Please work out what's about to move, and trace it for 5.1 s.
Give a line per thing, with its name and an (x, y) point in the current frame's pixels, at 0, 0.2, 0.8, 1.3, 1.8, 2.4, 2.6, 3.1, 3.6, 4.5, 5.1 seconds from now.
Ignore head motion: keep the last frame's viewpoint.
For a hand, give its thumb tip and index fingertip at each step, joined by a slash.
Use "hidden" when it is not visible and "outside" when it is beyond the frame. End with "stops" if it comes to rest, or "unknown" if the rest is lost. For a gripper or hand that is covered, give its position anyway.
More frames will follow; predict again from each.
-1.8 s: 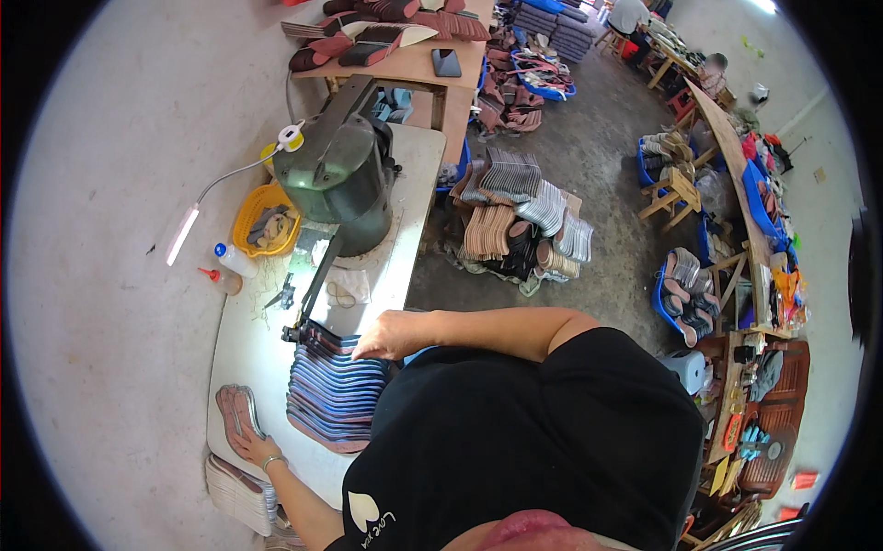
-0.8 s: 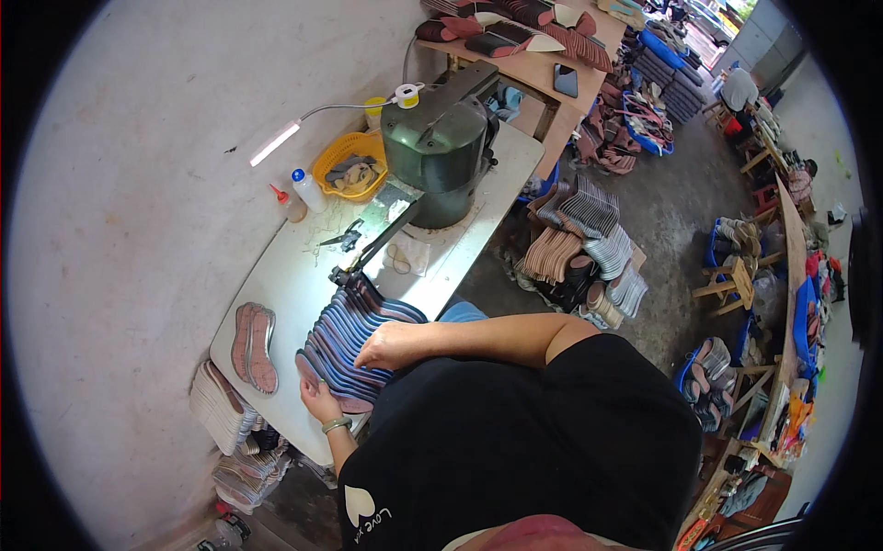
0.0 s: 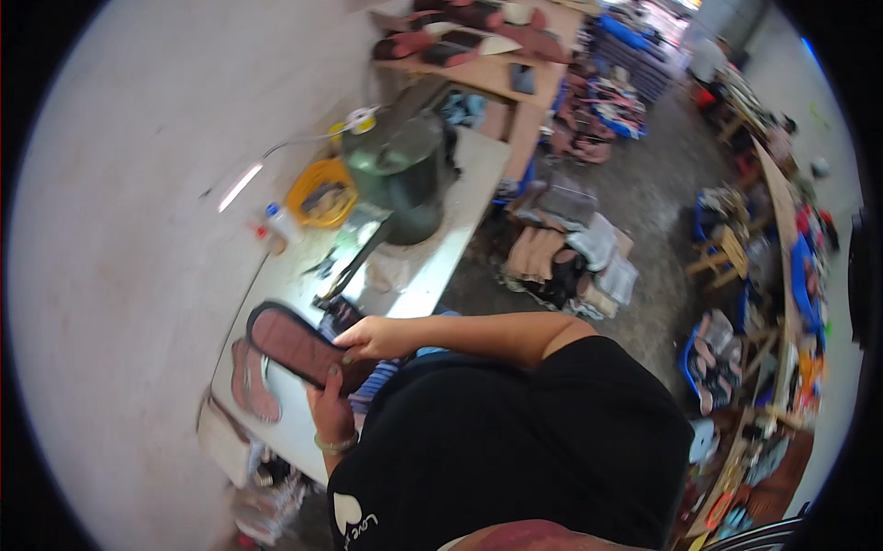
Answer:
pink insole with dark edging: (306, 350) (354, 340) (398, 310) (395, 352) (380, 387) (270, 335) (270, 329) (283, 299) (280, 288) (278, 315) (302, 309)
left hand: (331, 369)/(326, 350) (334, 366)/(325, 350) (313, 364)/(315, 353) (286, 375)/(296, 367) (346, 363)/(347, 350) (337, 341)/(346, 350) (323, 328)/(327, 318) (320, 294)/(316, 291) (308, 285)/(310, 291) (319, 300)/(317, 294) (324, 294)/(309, 298)
right hand: (347, 363)/(331, 352) (351, 354)/(342, 343) (359, 340)/(351, 331) (350, 359)/(335, 351) (367, 360)/(351, 348) (342, 321)/(338, 318) (332, 321)/(326, 314) (341, 305)/(336, 287) (349, 314)/(351, 327) (330, 288)/(342, 304) (378, 347)/(384, 359)

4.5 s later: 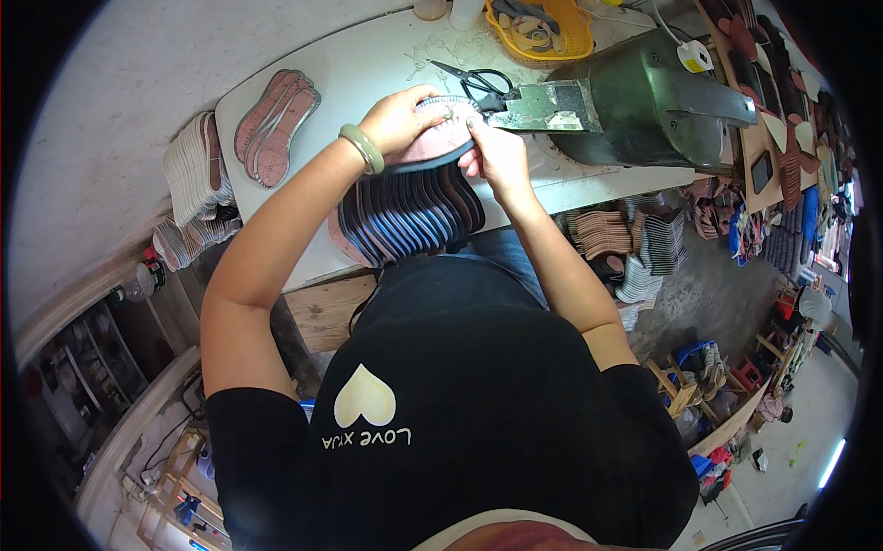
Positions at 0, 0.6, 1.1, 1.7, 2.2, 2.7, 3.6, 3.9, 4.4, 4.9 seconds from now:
pink insole with dark edging: (418, 141) (459, 163) (469, 136) (450, 106) (442, 112) (426, 127) (470, 152) (467, 133) (428, 129) (369, 135)
left hand: (441, 117)/(444, 106) (458, 121)/(431, 102) (437, 88)/(403, 93) (405, 60)/(382, 70) (457, 112)/(458, 100) (458, 112)/(459, 99) (463, 95)/(436, 79) (458, 77)/(431, 64) (419, 82)/(420, 60) (382, 173)/(347, 143)
right hand: (471, 123)/(464, 148) (456, 224)/(445, 232) (499, 200)/(484, 215) (479, 152)/(464, 172) (463, 126)/(449, 149) (474, 122)/(463, 148) (485, 182)/(478, 173) (483, 160)/(476, 150) (440, 173)/(434, 162) (376, 194)/(384, 187)

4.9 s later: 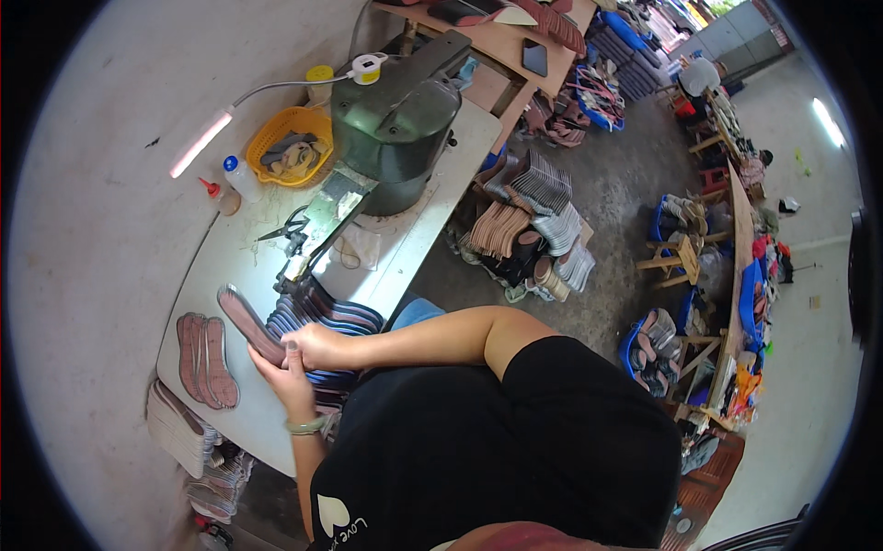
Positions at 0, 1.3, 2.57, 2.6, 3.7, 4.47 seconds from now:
pink insole with dark edging: (257, 328) (219, 369) stops
pink insole with dark edging: hidden (279, 334) (290, 268) (290, 268) (278, 303) (320, 294)
left hand: (283, 346)/(247, 344) (274, 357)/(271, 341) (277, 264)/(276, 258) (274, 263)/(276, 258) (285, 279)/(279, 266) (294, 270)/(270, 277)
right hand: (288, 362)/(290, 354) (304, 345)/(296, 345) (330, 288)/(330, 290) (331, 294)/(333, 302) (304, 269)/(313, 286) (339, 298)/(341, 308)

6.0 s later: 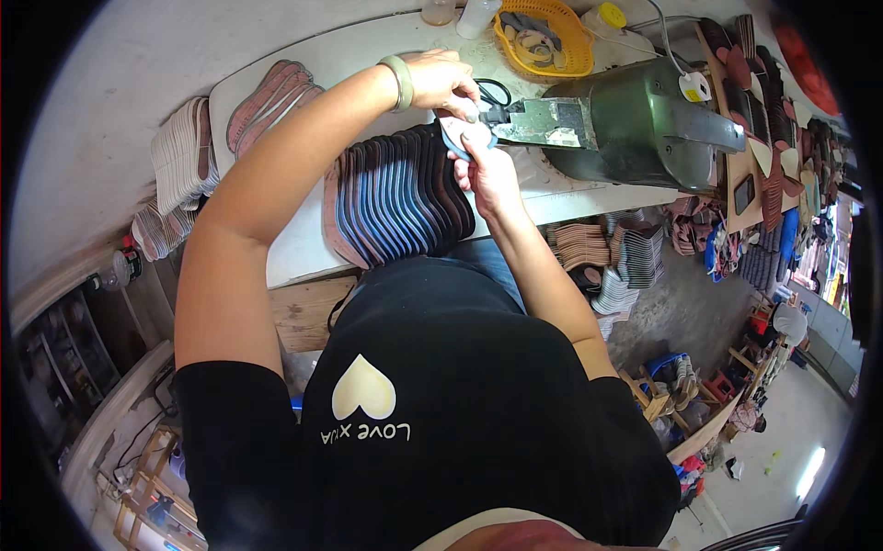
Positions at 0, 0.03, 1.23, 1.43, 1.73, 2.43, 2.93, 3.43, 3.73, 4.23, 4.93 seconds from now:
pink insole with dark edging: (457, 118) (457, 119) (466, 184) (474, 171) (474, 149) (351, 130) (296, 146) stops
pink insole with dark edging: hidden hidden hidden hidden hidden (331, 226) (331, 226) (390, 180) (421, 161) (443, 172) (462, 124)
left hand: (466, 117)/(473, 100) (468, 116)/(473, 101) (467, 136)/(449, 113) (470, 122)/(444, 105) (468, 99)/(440, 83) (337, 137)/(334, 113) (338, 215)/(318, 200) (375, 180)/(362, 158) (422, 193)/(419, 195) (442, 166)/(453, 157) (457, 99)/(455, 102)
right hand: (468, 135)/(452, 156) (467, 133)/(451, 154) (474, 210)/(465, 200) (488, 201)/(481, 186) (490, 175)/(484, 169) (424, 189)/(416, 182) (428, 209)/(422, 205) (407, 209)/(401, 196) (446, 200)/(444, 192) (447, 196)/(464, 163) (465, 183)/(452, 195)

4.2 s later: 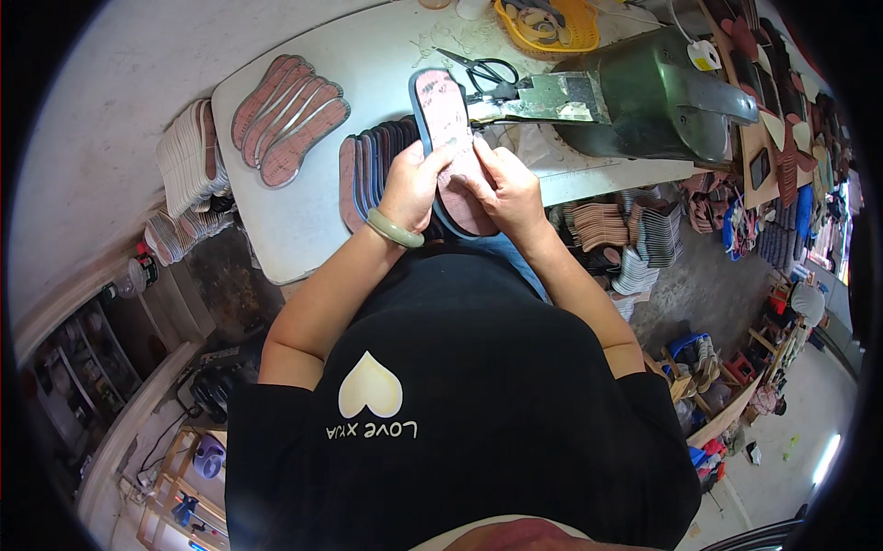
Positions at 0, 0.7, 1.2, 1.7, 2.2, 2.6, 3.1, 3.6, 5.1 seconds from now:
pink insole with dark edging: (453, 152) (469, 103) (454, 98) (430, 112) (452, 150) (471, 146) (476, 124) (468, 96) (443, 153)
left hand: (451, 146)/(462, 137) (462, 79)/(460, 83) (472, 101)/(479, 80) (461, 101)/(463, 89) (470, 112)/(459, 93) (473, 101)/(441, 95) (449, 67)/(418, 71) (427, 48)/(405, 60) (468, 102)/(465, 83)
right hand: (459, 177)/(474, 142) (477, 163)/(464, 176) (476, 133)/(460, 147) (483, 115)/(478, 138) (489, 134)/(478, 150) (482, 162)/(472, 172) (492, 123)/(497, 134) (499, 150)/(480, 168) (489, 145)/(479, 146)

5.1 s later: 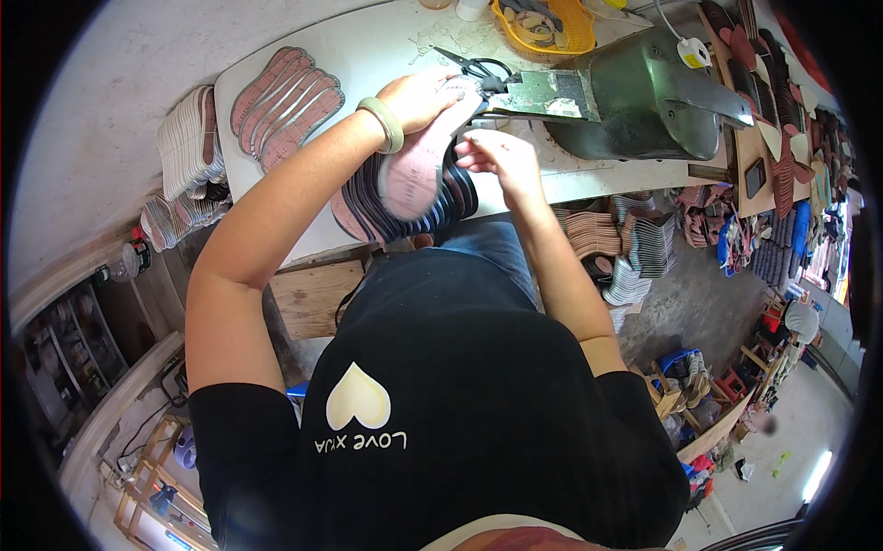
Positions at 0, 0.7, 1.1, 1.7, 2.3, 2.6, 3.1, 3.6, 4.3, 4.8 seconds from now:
pink insole with dark edging: (432, 145) (468, 119) (457, 107) (315, 132) (303, 131) stops
pink insole with dark edging: hidden hidden hidden (337, 189) (346, 178) (381, 155) (423, 134) (463, 100) (437, 91) (420, 121)
left hand: (459, 96)/(457, 79) (468, 65)/(444, 53) (447, 58)/(429, 46) (306, 139)/(301, 116) (351, 187)/(327, 176) (378, 174)/(388, 163) (425, 132)/(435, 128) (460, 93)/(462, 86) (457, 96)/(472, 77) (447, 105)/(450, 90)
right hand: (477, 138)/(468, 139) (481, 144)/(477, 136) (466, 129)/(463, 122) (380, 192)/(374, 172) (382, 204)/(386, 193) (405, 178)/(397, 174) (430, 169)/(449, 129) (484, 149)/(476, 151) (465, 119)/(452, 137) (474, 107)/(467, 129)

